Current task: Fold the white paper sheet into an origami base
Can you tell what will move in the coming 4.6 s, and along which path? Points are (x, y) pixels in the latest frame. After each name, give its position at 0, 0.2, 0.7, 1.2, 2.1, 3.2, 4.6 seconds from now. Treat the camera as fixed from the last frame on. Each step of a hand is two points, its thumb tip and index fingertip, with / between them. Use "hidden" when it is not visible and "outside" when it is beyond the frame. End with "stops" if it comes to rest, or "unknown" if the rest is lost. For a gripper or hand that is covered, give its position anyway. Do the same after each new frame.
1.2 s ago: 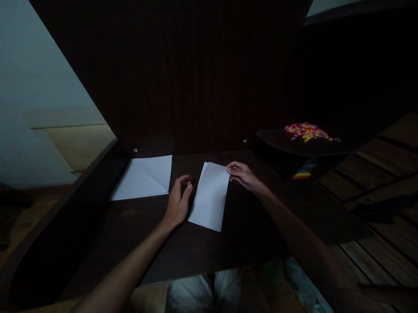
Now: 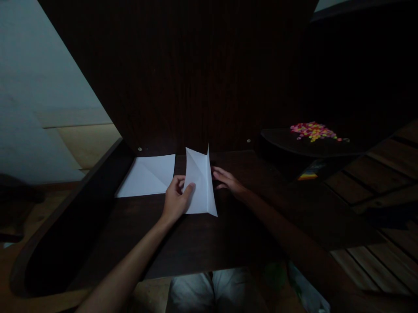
white square paper sheet: (203, 183) (201, 184) (209, 195) (205, 182) (207, 185) (209, 187) (208, 190)
left hand: (194, 184)/(188, 182) (195, 185)/(189, 182) (204, 190)/(197, 188) (189, 184)/(182, 180) (187, 185)/(180, 177) (202, 202)/(203, 174) (200, 202)/(207, 186)
right hand: (212, 173)/(209, 168) (215, 171)/(209, 169) (210, 180)/(205, 179) (223, 178)/(222, 174) (224, 182)/(223, 179) (223, 183)/(217, 179) (218, 201)/(208, 186)

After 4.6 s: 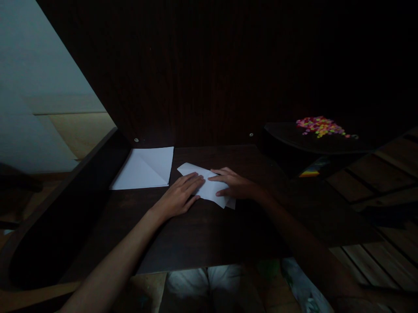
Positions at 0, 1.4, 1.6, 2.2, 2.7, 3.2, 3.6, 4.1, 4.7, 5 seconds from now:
left hand: (198, 196)/(206, 180) (198, 196)/(206, 187) (198, 197)/(204, 188) (198, 197)/(203, 190) (198, 198)/(203, 191) (199, 197)/(204, 190) (198, 198)/(204, 191) (208, 208)/(205, 200) (202, 197)/(205, 194) (203, 194)/(203, 191)
right hand: (217, 196)/(207, 180) (211, 196)/(202, 181) (211, 197)/(201, 182) (211, 199)/(203, 186) (205, 196)/(204, 188) (205, 196)/(204, 187) (205, 198)/(204, 187) (206, 198)/(204, 187) (211, 191)/(202, 187) (212, 193)/(203, 186)

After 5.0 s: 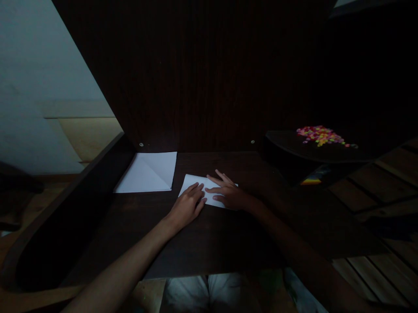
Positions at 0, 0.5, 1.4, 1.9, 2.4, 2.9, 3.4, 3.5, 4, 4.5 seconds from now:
left hand: (206, 199)/(206, 196) (208, 202)/(206, 196) (207, 199)/(208, 193) (207, 198)/(209, 194) (208, 198)/(210, 185) (207, 197)/(207, 183) (209, 197)/(208, 184) (209, 197)/(208, 184) (209, 198)/(209, 183) (207, 198)/(212, 181)
right hand: (214, 198)/(205, 191) (220, 198)/(212, 181) (230, 197)/(218, 181) (219, 193)/(211, 180) (210, 197)/(203, 183) (211, 195)/(204, 182) (211, 195)/(208, 184) (212, 195)/(209, 183) (211, 195)/(214, 177) (211, 195)/(213, 178)

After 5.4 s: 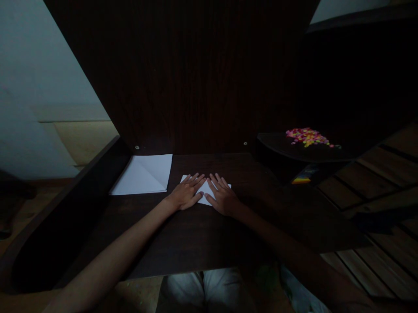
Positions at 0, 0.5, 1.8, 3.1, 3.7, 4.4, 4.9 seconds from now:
left hand: (203, 194)/(206, 180) (204, 193)/(202, 178) (198, 189)/(190, 178) (192, 195)/(188, 196) (200, 194)/(197, 186) (184, 195)/(184, 183) (182, 196)/(177, 165)
right hand: (206, 195)/(207, 180) (205, 195)/(207, 180) (227, 189)/(226, 183) (223, 198)/(225, 199) (202, 196)/(213, 195) (226, 195)/(236, 191) (218, 190)/(218, 168)

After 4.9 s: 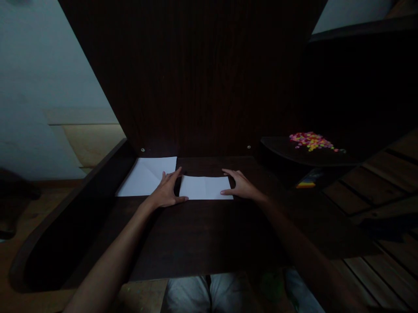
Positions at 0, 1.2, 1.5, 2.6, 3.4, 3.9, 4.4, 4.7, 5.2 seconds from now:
white square paper sheet: (206, 188) (207, 173) (207, 179) (210, 185) (214, 181) (208, 188) (205, 197) (204, 200) (202, 193)
left hand: (187, 198)/(182, 167) (186, 182)/(185, 179) (184, 180)/(184, 183) (189, 192)/(192, 175) (191, 189)/(191, 173) (186, 185)/(178, 161) (189, 187)/(188, 166) (190, 188)/(193, 170) (184, 179)/(187, 179)
right hand: (222, 192)/(222, 170) (231, 182)/(228, 181) (230, 184)/(225, 184) (231, 181)/(227, 167) (240, 170)/(223, 171) (229, 177)/(224, 178) (226, 193)/(224, 192) (232, 183)/(229, 179) (232, 187)/(228, 178)

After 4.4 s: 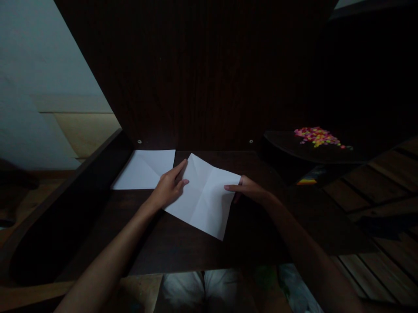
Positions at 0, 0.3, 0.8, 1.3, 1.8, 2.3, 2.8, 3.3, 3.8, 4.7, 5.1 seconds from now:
white square paper sheet: (204, 193) (202, 195) (200, 188) (203, 184) (206, 188) (207, 195) (216, 202) (212, 200) (214, 193) (220, 189) (216, 187)
left hand: (187, 182)/(186, 160) (188, 183)/(191, 165) (182, 174)/(185, 174) (184, 182)/(176, 154) (184, 183)/(181, 184) (181, 181)/(185, 182) (191, 187)/(197, 187) (189, 184)/(191, 166) (197, 194)/(195, 183) (214, 209)/(196, 181) (213, 205)/(202, 183)
right hand: (225, 189)/(223, 188) (232, 179)/(228, 175) (232, 183)/(228, 174) (234, 179)/(233, 176) (233, 180)/(233, 179) (237, 179)/(234, 178) (229, 178)/(222, 180) (214, 204)/(207, 189) (223, 181)/(214, 180) (252, 160)/(227, 177) (246, 162)/(225, 177)

